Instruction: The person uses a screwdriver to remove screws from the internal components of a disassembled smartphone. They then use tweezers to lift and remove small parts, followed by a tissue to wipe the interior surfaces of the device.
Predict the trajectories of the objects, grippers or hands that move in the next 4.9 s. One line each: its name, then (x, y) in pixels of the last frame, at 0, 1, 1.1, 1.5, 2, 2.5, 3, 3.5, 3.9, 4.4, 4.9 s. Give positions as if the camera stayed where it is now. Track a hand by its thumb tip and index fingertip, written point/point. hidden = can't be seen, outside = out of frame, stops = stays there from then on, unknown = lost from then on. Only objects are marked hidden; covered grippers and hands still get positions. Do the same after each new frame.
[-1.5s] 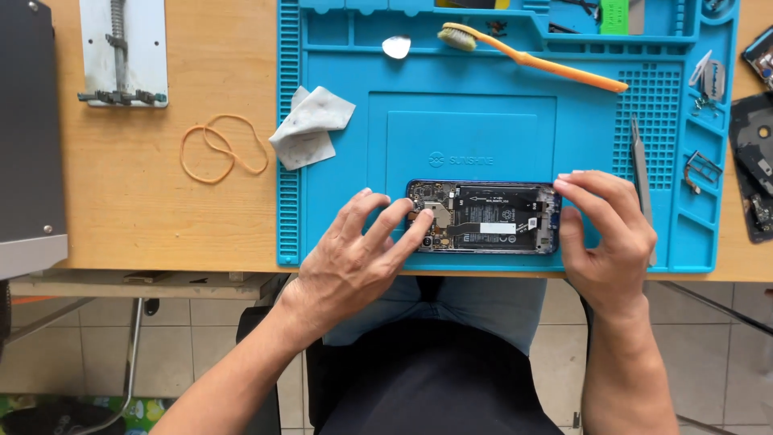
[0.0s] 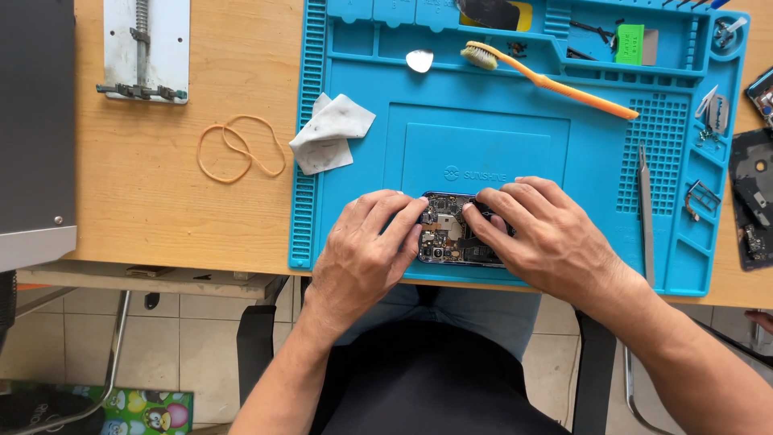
opened smartphone: (489, 230) (513, 233) (516, 233) (513, 233) (512, 235) (500, 214) (499, 219) (488, 210) stops
tiny phone component with flex connector: (691, 213) (691, 213) (691, 213) (691, 213) (691, 213) (691, 213) (700, 227) (467, 286) (459, 284) hidden hidden
left hand: (417, 223)/(427, 200) (473, 212)/(467, 209) (474, 213)/(468, 208) (472, 215)/(463, 213) (485, 274)/(500, 194) (473, 259)/(486, 173) (462, 260)/(467, 227) (456, 288)/(464, 290) (449, 283)/(453, 285) (433, 216)/(425, 223) (420, 210)/(432, 198)
right hand: (493, 215)/(467, 212) (650, 249)/(637, 240) (652, 260)/(637, 249) (618, 257)/(605, 248) (610, 260)/(601, 250) (662, 253)/(665, 235) (716, 230)/(710, 234) (480, 290)/(470, 286) (474, 288)/(465, 281) (464, 262)/(460, 242) (453, 259)/(449, 237)

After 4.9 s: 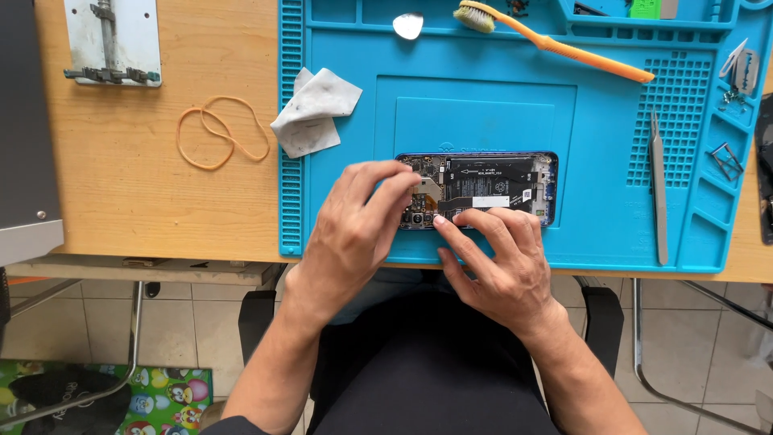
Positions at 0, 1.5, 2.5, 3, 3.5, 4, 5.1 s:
left hand: (406, 194)/(418, 181) (389, 213)/(423, 195) (384, 211)/(424, 194) (385, 212)/(425, 194) (385, 216)/(425, 183) (426, 226)/(424, 159) (422, 235)/(426, 194)
right hand: (444, 243)/(439, 221) (442, 245)/(437, 217) (440, 244)/(437, 217) (442, 244)/(438, 217) (463, 254)/(463, 230) (471, 260)/(464, 242) (488, 275)/(482, 260)

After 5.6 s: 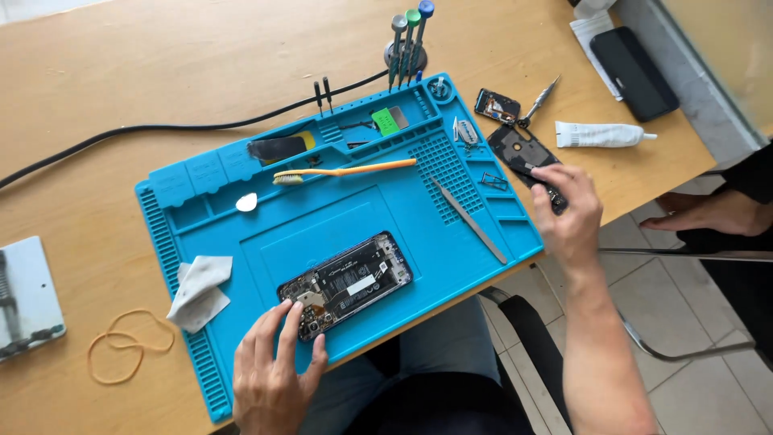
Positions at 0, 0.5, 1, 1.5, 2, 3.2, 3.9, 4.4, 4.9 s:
opened smartphone: (345, 285) (344, 281) (343, 284) (337, 284) (338, 284) (341, 284) (349, 281) (354, 279) (334, 306)
black plastic speaker module: (543, 187) (575, 148) (570, 171) stops
small charging circuit board: (548, 193) (548, 193) (548, 194) (432, 236) (396, 249) (397, 254) (393, 252) (405, 249) (401, 240)
left hand: (318, 332)/(299, 305) (314, 328)/(298, 305) (310, 325)/(294, 304) (307, 327)/(285, 305) (302, 327)/(286, 309) (305, 331)/(293, 308) (354, 322)/(324, 253) (357, 321)/(331, 255) (348, 344)/(303, 275)
right hand: (538, 186)/(535, 171) (585, 149)/(583, 144) (553, 201)/(556, 192) (437, 239)/(444, 221) (389, 237)/(388, 234) (395, 260)/(389, 239) (395, 268)/(385, 234) (413, 255)/(404, 239) (600, 155)/(603, 125)

